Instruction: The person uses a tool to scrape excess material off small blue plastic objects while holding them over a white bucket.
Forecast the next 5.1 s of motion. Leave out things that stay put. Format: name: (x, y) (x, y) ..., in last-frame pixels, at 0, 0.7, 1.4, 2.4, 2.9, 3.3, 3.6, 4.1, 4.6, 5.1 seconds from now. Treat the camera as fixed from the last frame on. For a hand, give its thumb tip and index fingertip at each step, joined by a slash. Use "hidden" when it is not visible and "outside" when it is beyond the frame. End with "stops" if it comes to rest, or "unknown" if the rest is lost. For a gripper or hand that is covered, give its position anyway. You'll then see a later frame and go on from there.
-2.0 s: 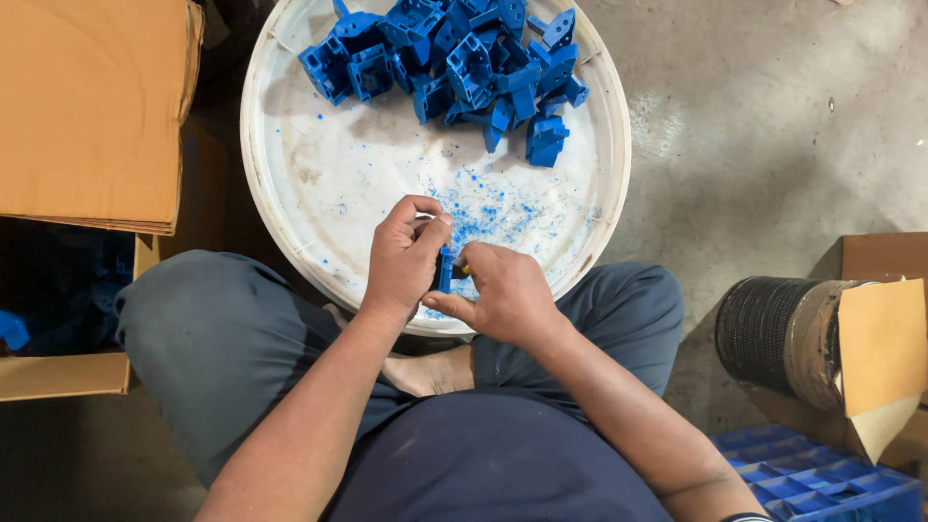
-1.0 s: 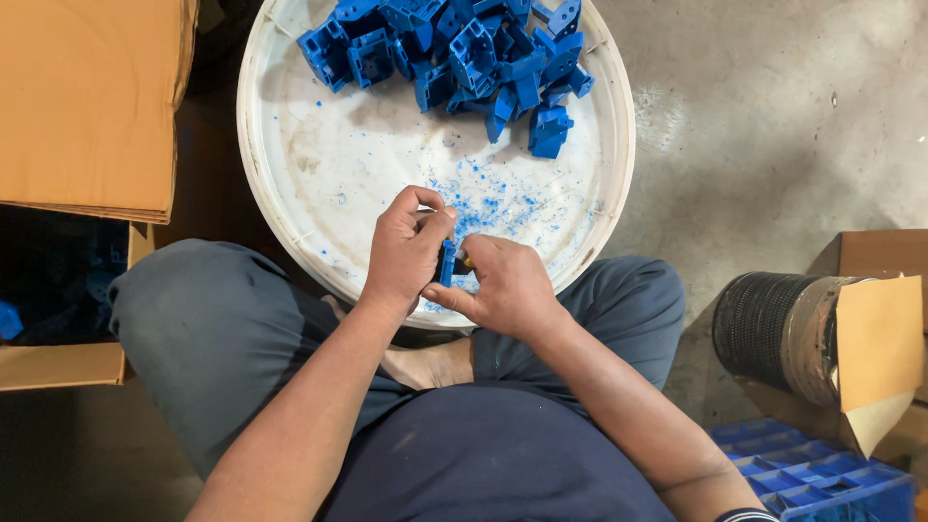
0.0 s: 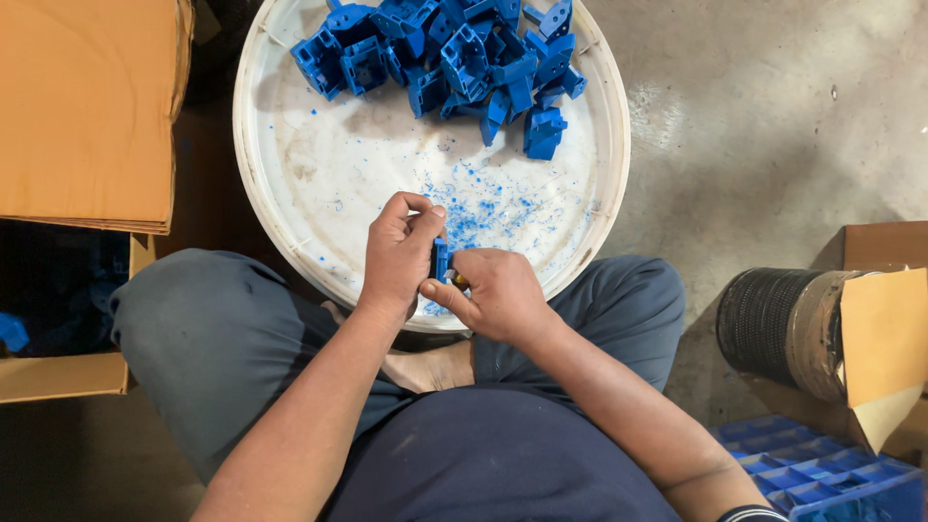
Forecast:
blue plastic part: (439, 258) (437, 262) (415, 264) (415, 250) (418, 249) (416, 268) (424, 265) (429, 240) (422, 263) (445, 243)
yellow utility knife: (460, 278) (459, 277) (460, 273) hidden hidden hidden (478, 248) (481, 232) (462, 258) (481, 232)
left hand: (442, 212)/(436, 215) (439, 213)/(432, 219) (407, 227)/(409, 233) (405, 215)/(410, 237) (406, 215)/(413, 228) (408, 229)/(414, 231) (417, 217)/(425, 234) (423, 206)/(424, 229) (418, 224)/(423, 248) (437, 199)/(436, 231)
right hand: (423, 293)/(467, 285) (421, 298)/(473, 290) (437, 275)/(454, 273) (462, 244)/(449, 238) (455, 246)/(443, 233) (455, 258)/(449, 245) (436, 276)/(462, 242) (447, 264)/(472, 239) (430, 301)/(463, 267) (436, 289)/(474, 236)

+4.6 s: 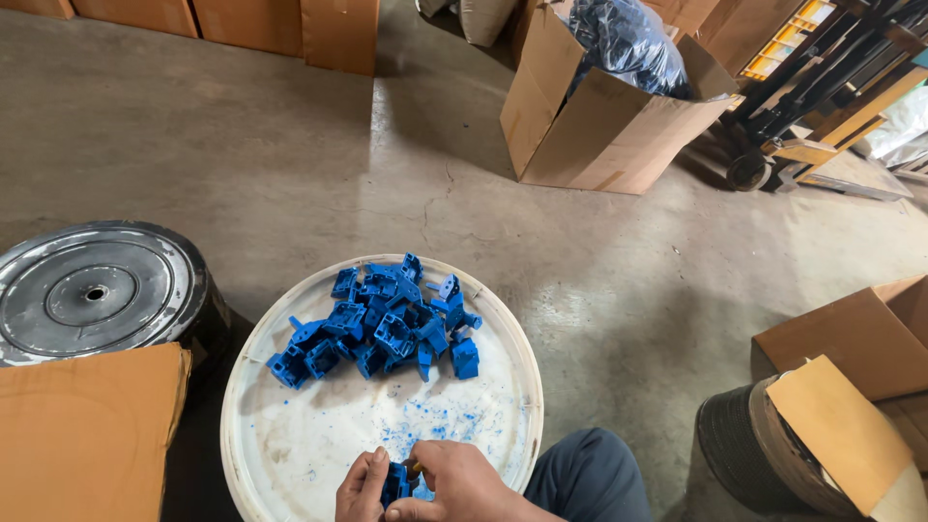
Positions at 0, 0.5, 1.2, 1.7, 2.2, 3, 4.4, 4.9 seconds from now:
blue plastic part: (394, 486) (399, 461) (401, 457) (403, 455) (406, 457) (400, 439) (398, 459) (394, 467)
yellow utility knife: (416, 468) (425, 440) (424, 445) (423, 455) (425, 459) (430, 447) (424, 454) hidden
left hand: (383, 449)/(392, 471) (386, 426)/(390, 453) (397, 420)/(398, 448) (401, 422)/(402, 449) (404, 423)/(406, 450) (390, 445)/(392, 443) (386, 422)/(391, 444) (388, 424)/(393, 447)
right hand: (395, 520)/(421, 477) (397, 506)/(422, 446) (394, 495)/(426, 446) (393, 495)/(422, 457) (396, 497)/(429, 465) (401, 470)/(436, 460) (397, 511)/(421, 455) (418, 456)/(411, 456)

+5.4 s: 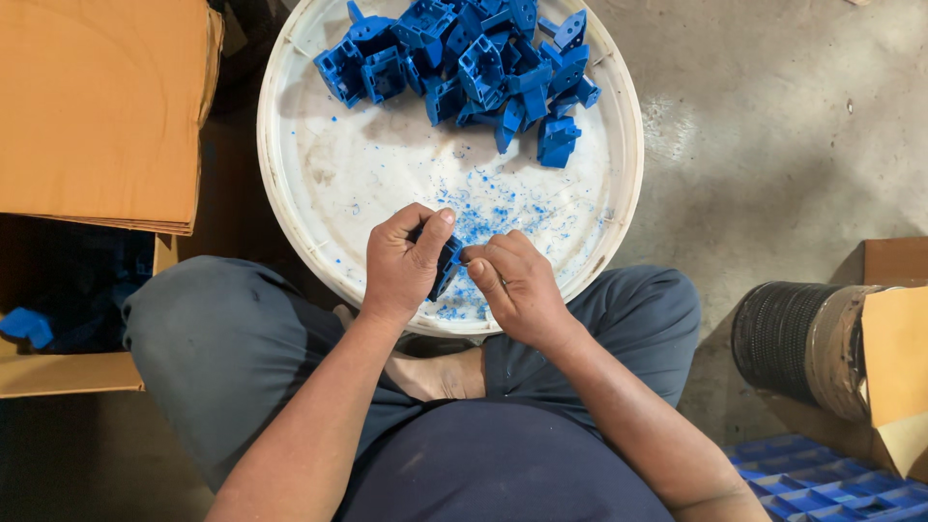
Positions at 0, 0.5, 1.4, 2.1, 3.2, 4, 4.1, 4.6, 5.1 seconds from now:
yellow utility knife: hidden hidden hidden hidden (474, 258) (466, 270) stops
right hand: (468, 264)/(466, 261) (467, 265)/(466, 262) (464, 268)/(467, 259) (490, 243)/(479, 236) (435, 310)/(475, 259) (432, 296)/(473, 277) stops

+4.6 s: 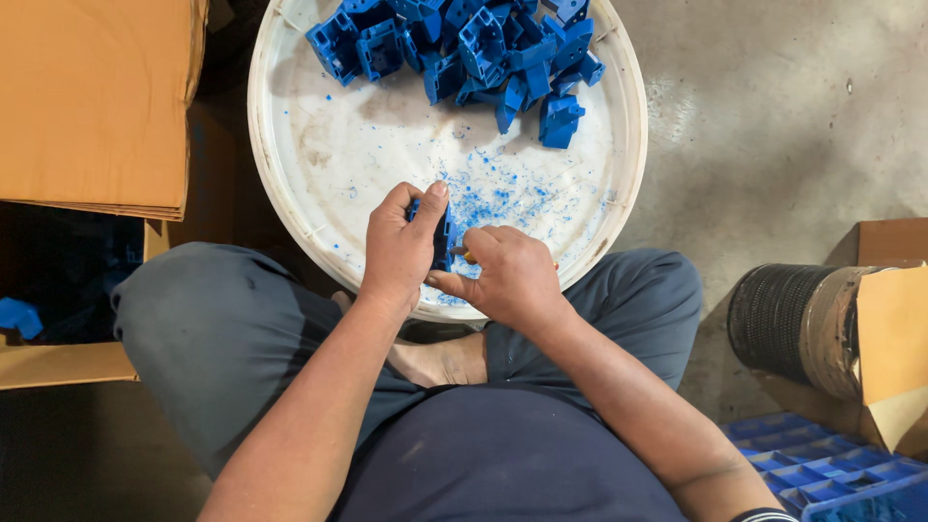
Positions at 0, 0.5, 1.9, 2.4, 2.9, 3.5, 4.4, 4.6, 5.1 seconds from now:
yellow utility knife: (468, 255) (469, 258) hidden hidden (480, 251) (469, 271) hidden hidden (489, 257)
left hand: (441, 186)/(437, 217) (440, 187)/(435, 220) (429, 181)/(431, 213) (420, 188)/(422, 206) (429, 194)/(425, 210) (421, 187)/(421, 209) (438, 199)/(436, 221) stops
right hand: (429, 283)/(474, 259) (429, 284)/(476, 262) (443, 261)/(474, 252) (444, 272)/(480, 281) (442, 258)/(480, 268) (450, 263)/(474, 272) (467, 221)/(476, 227) (467, 236)/(477, 240) (459, 270)/(478, 239)

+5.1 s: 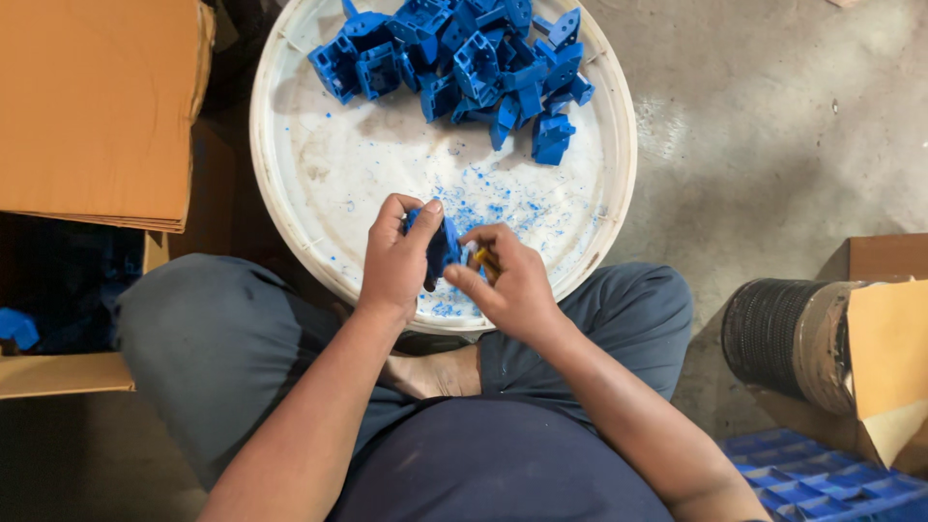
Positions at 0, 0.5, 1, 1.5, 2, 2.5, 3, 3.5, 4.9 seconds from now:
blue plastic part: (441, 246) (444, 249) (446, 252) (436, 240) (403, 249) (408, 253) (412, 246) (424, 231) (432, 254)
yellow utility knife: (483, 260) (475, 264) (473, 274) (491, 266) (456, 259) (462, 258) (479, 305) (495, 286) (471, 292)
left hand: (433, 203)/(430, 217) (429, 193)/(426, 230) (433, 197)/(431, 226) (418, 199)/(428, 213) (384, 211)/(394, 222) (401, 242)/(384, 219) (400, 223)/(408, 231) (406, 191)/(404, 202) (422, 220)/(416, 226)
right hand: (453, 272)/(472, 242) (440, 289)/(474, 262) (440, 289)/(480, 282) (455, 292)/(480, 275) (435, 289)/(442, 251) (447, 270)/(458, 266) (468, 269)/(456, 249) (496, 293)/(464, 275) (473, 308)/(456, 281)

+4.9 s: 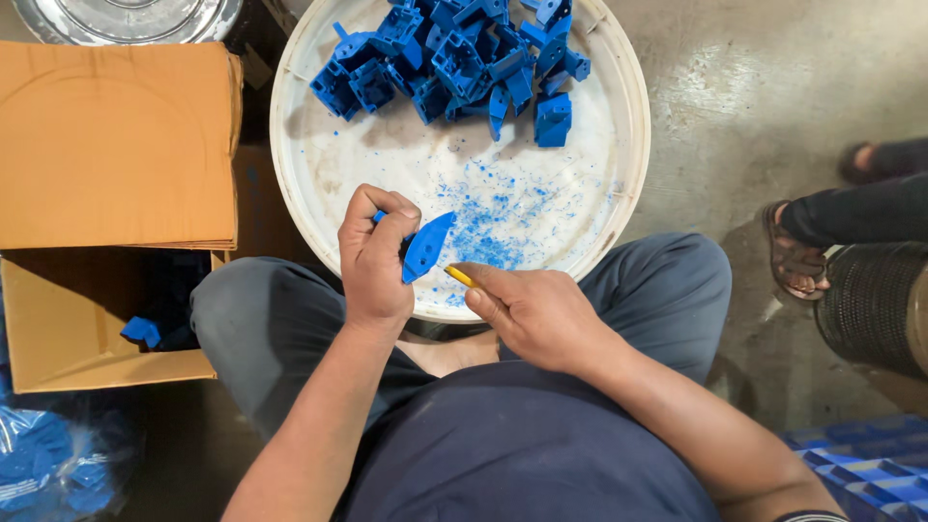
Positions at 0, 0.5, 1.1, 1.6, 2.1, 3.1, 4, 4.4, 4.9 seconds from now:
left hand: (409, 214)/(402, 221) (414, 218)/(409, 221) (412, 217)/(408, 220) (411, 217)/(405, 219) (402, 219)/(399, 223) (413, 222)/(409, 228) (422, 228)/(413, 236) stops
right hand: (467, 297)/(454, 271) (463, 300)/(453, 269) (462, 298)/(458, 272) (465, 309)/(461, 295) (470, 294)/(473, 289) (475, 286)/(474, 288) (476, 288)/(453, 300) (471, 294)/(456, 303) (468, 293)/(463, 269)

